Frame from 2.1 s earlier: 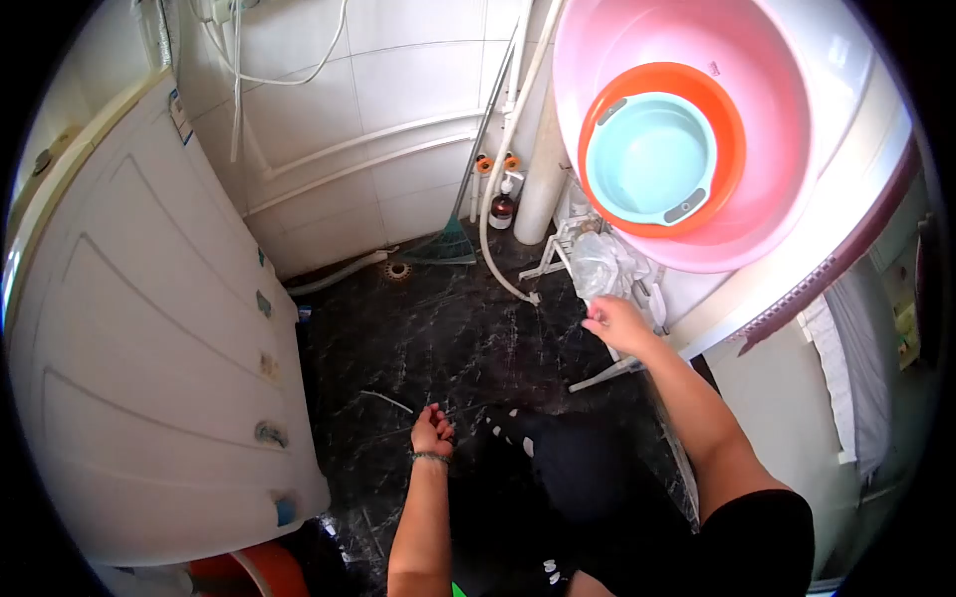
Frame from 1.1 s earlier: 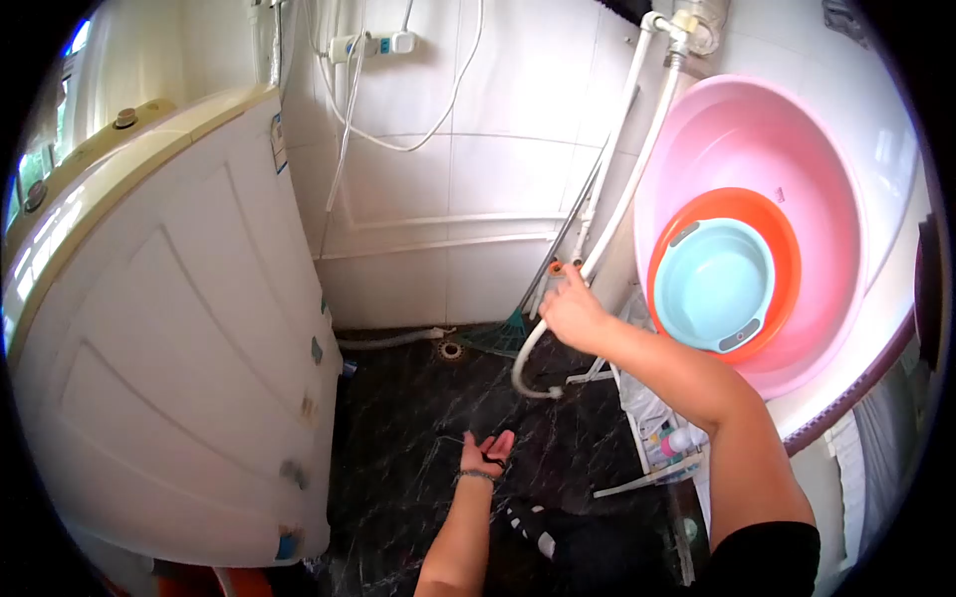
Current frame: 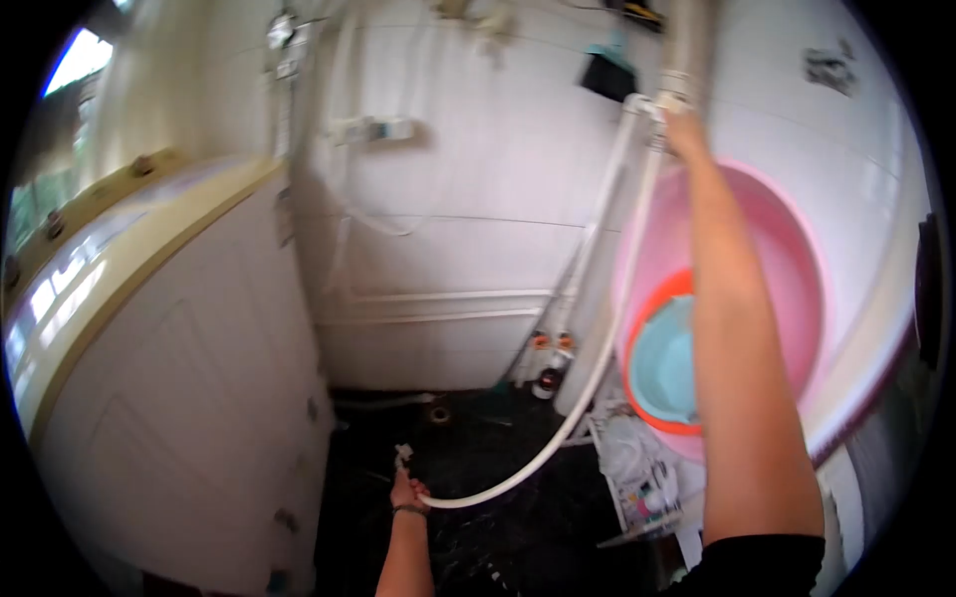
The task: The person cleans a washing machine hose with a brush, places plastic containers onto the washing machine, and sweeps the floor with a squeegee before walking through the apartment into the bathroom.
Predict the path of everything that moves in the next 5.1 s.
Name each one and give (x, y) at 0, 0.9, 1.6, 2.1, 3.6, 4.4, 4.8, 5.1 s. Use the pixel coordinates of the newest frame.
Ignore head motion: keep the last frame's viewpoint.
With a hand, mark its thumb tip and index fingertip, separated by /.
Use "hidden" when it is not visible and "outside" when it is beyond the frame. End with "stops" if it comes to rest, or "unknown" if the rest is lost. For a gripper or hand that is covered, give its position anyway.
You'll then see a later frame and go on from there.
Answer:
white flexible hose: (603, 355) (577, 365) (560, 371) (609, 390) (624, 386) (644, 394) (598, 387) (572, 392)
thin black cleaning brush: (397, 481) (326, 444) (329, 499) (390, 470) (440, 501) (474, 539) (439, 560) (420, 566)
left hand: (399, 467)/(408, 468) (349, 439)/(354, 443) (362, 484)/(347, 493) (430, 468)/(412, 469) (476, 502)/(469, 499) (512, 520)/(509, 517) (472, 524)/(476, 521) (454, 527)/(462, 524)
right hand: (660, 106)/(671, 116) (622, 147)/(619, 140) (419, 537)/(407, 513) (437, 574)/(424, 559) (493, 528)/(486, 514) (490, 562)/(480, 543) (466, 565)/(456, 549) (440, 566)/(430, 550)

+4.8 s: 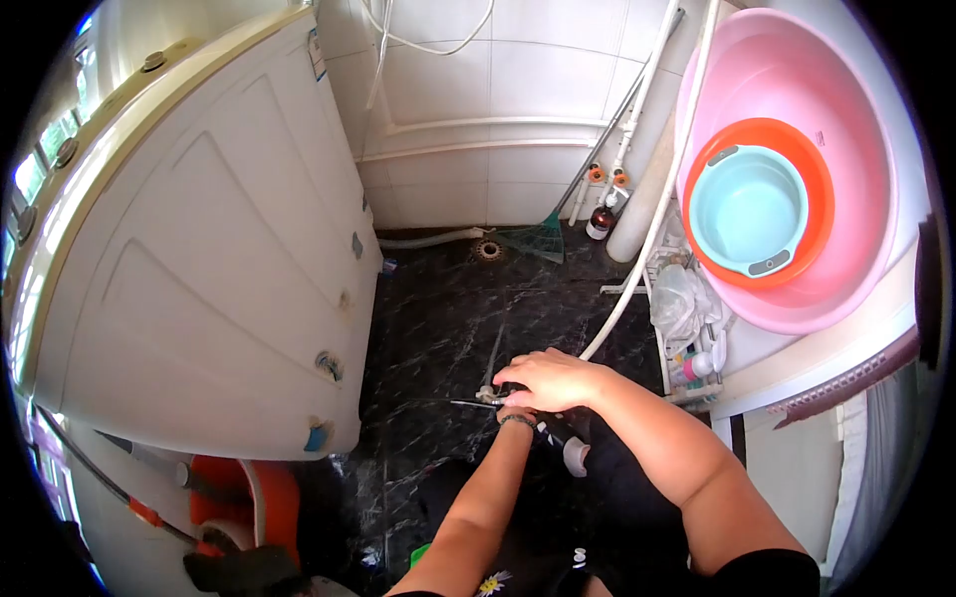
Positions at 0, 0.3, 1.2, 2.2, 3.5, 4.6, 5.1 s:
white flexible hose: (659, 216) (633, 218) (634, 244) (652, 216) (695, 213) (666, 182) (686, 189)
thin black cleaning brush: (482, 404) (462, 412) (444, 394) (454, 360) (470, 224) (581, 63) (559, 110)
left hand: (519, 364)/(523, 362) (500, 366)/(508, 364) (471, 378)/(472, 389) (482, 356)/(490, 359) (496, 233)/(508, 250) (463, 314)/(479, 318) (483, 304)/(497, 309)
right hand: (512, 400)/(502, 383) (484, 400)/(475, 382) (609, 83)/(611, 57) outside outside (607, 85)/(611, 83) (588, 108)/(585, 106)

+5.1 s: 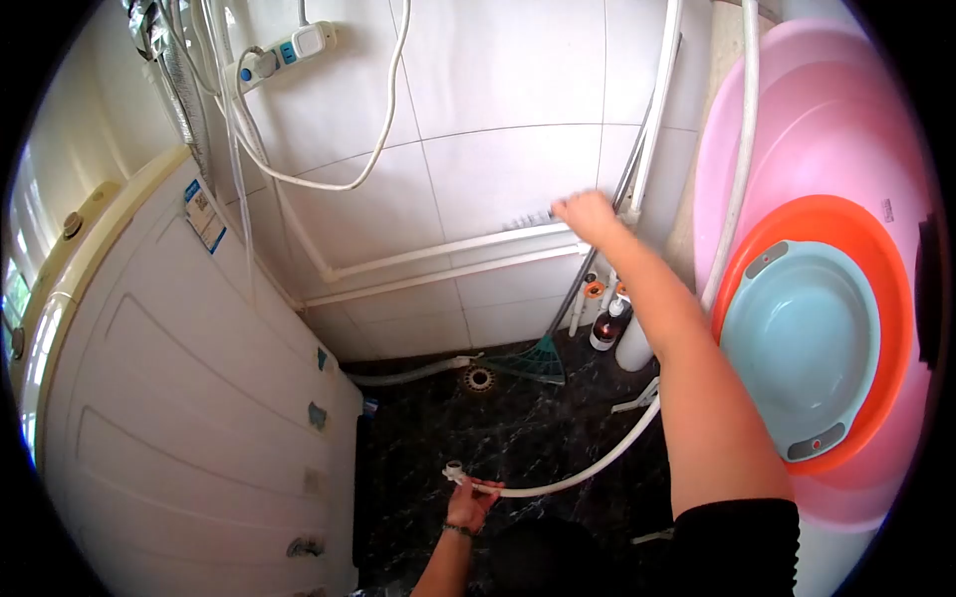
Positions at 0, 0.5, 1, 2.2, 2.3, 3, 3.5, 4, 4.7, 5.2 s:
white flexible hose: (710, 294) (712, 277) (700, 271) (710, 247) (701, 263) (694, 291) (709, 256) (683, 310) (697, 263) (610, 402)
thin black cleaning brush: (532, 219) (526, 191) (529, 137) (539, 2) (455, 96) (425, 153) (432, 234) (441, 312) outside outside
left hand: (463, 478)/(480, 483) (456, 478)/(473, 483) (456, 470)/(472, 477) (452, 473)/(467, 478) (450, 473)/(465, 478) (445, 476)/(462, 482) (450, 479)/(464, 485) (444, 479)/(458, 485) (432, 516)/(448, 520) (426, 477)/(435, 479)
right hand: (571, 210)/(567, 207) (584, 169)/(583, 168) (584, 152)/(588, 154) (565, 45)/(561, 54) (513, 108)/(518, 114) (480, 154)/(484, 154) (607, 185)/(614, 186) (488, 314)/(499, 315) (388, 29)/outside outside

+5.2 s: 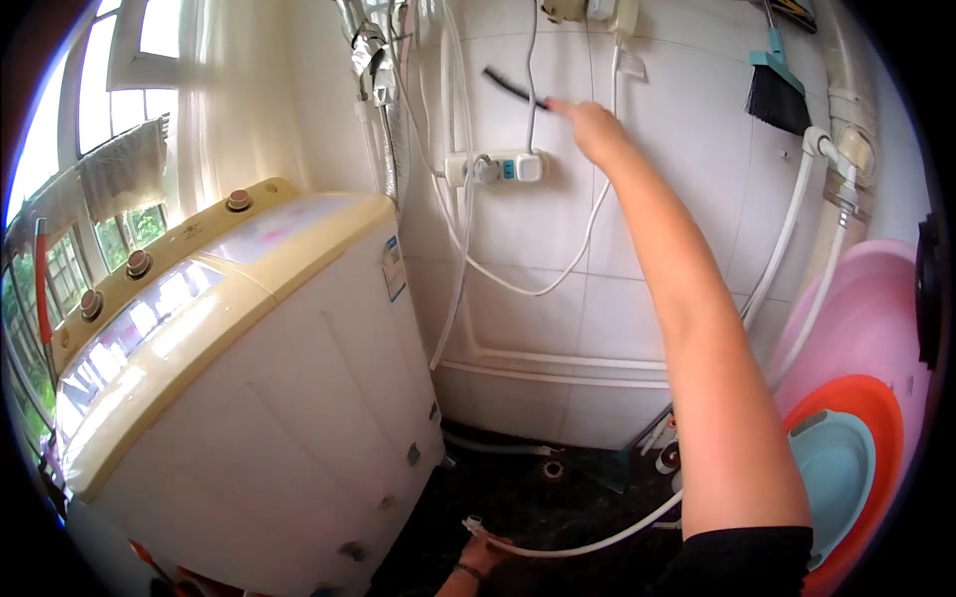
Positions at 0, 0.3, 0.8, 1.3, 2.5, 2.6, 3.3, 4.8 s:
white flexible hose: (657, 513) (677, 502) (647, 514) (630, 526) (674, 495) (687, 486) (747, 412) (646, 554)
thin black cleaning brush: (517, 91) (545, 179) (496, 117) (497, 27) (536, 99) (559, 213) (501, 195) outside
left hand: (486, 532)/(492, 536) (486, 532)/(492, 536) (463, 534)/(471, 537) (470, 520)/(476, 526) (485, 517)/(491, 521) (481, 516)/(489, 520) (477, 517)/(485, 523) outside
right hand: (579, 111)/(567, 107) (582, 188)/(559, 191) (544, 109)/(532, 103) (531, 64)/(524, 58) (596, 121)/(585, 120) (600, 175)/(585, 181) (542, 224)/(530, 220) outside

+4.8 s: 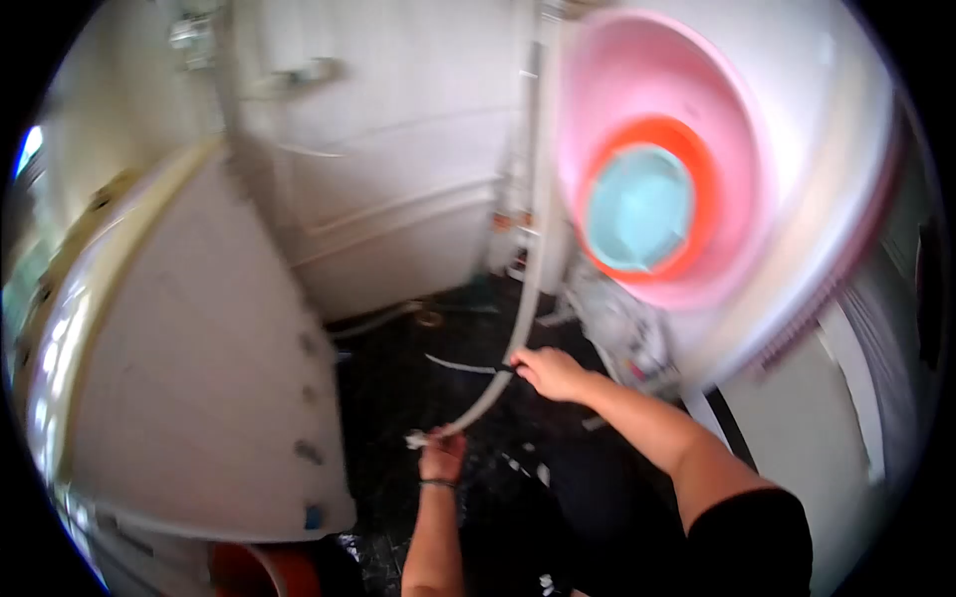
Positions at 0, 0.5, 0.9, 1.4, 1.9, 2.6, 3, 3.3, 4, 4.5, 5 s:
white flexible hose: (524, 313) (518, 280) (515, 270) (518, 276) (516, 284) (518, 287) (552, 278) (576, 247) (555, 297) stops
thin black cleaning brush: (475, 367) (659, 415) (661, 402) (659, 389) (655, 389) (647, 393) hidden hidden hidden hidden hidden
left hand: (430, 434)/(438, 431) (416, 442)/(428, 436) (414, 436)/(426, 431) (423, 437)/(434, 431) (424, 441)/(436, 434) (425, 438)/(435, 433) (453, 446)/(466, 442) (455, 440)/(469, 444) (377, 493)/(387, 492) (392, 492)/(399, 490) (411, 494)/(417, 494)
right hand: (523, 372)/(521, 363) (695, 421)/(686, 416) (677, 405)/(680, 406) (659, 390)/(662, 392) (657, 388)/(663, 392) (646, 396)/(662, 395) (525, 384)/(520, 373) (521, 352)/(521, 366) (478, 311)/(477, 308) (476, 312)/(475, 310) (431, 318)/(420, 315)

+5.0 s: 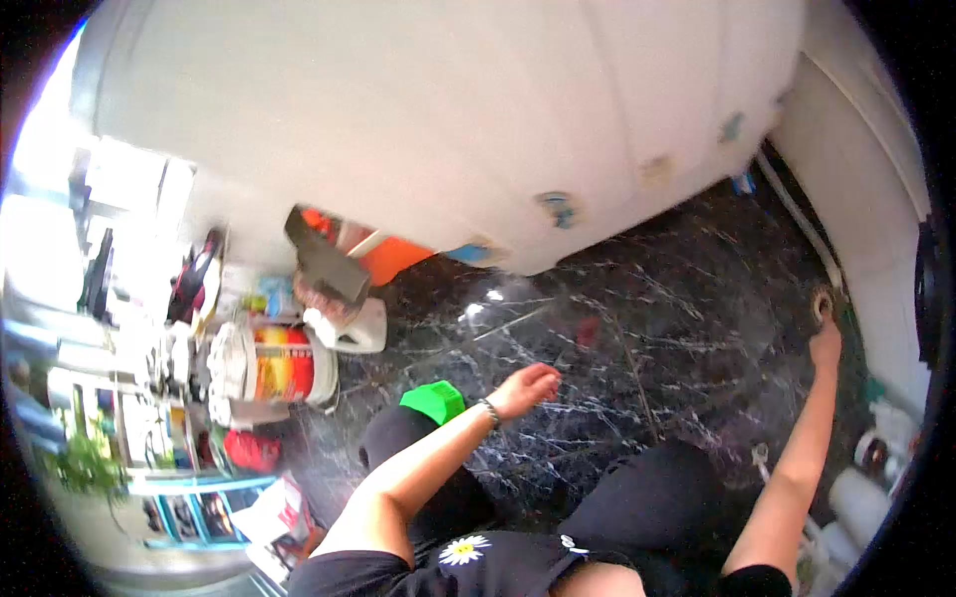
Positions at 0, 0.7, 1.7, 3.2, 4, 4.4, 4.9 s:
green octagonal plastic basket: (433, 400) (433, 400) (738, 277) hidden hidden hidden hidden
left hand: (552, 376)/(558, 378) (391, 412)/(385, 400) (363, 396)/(367, 390) unknown
right hand: (821, 330)/(823, 309) (517, 376)/(521, 360) (667, 308)/(678, 227) unknown

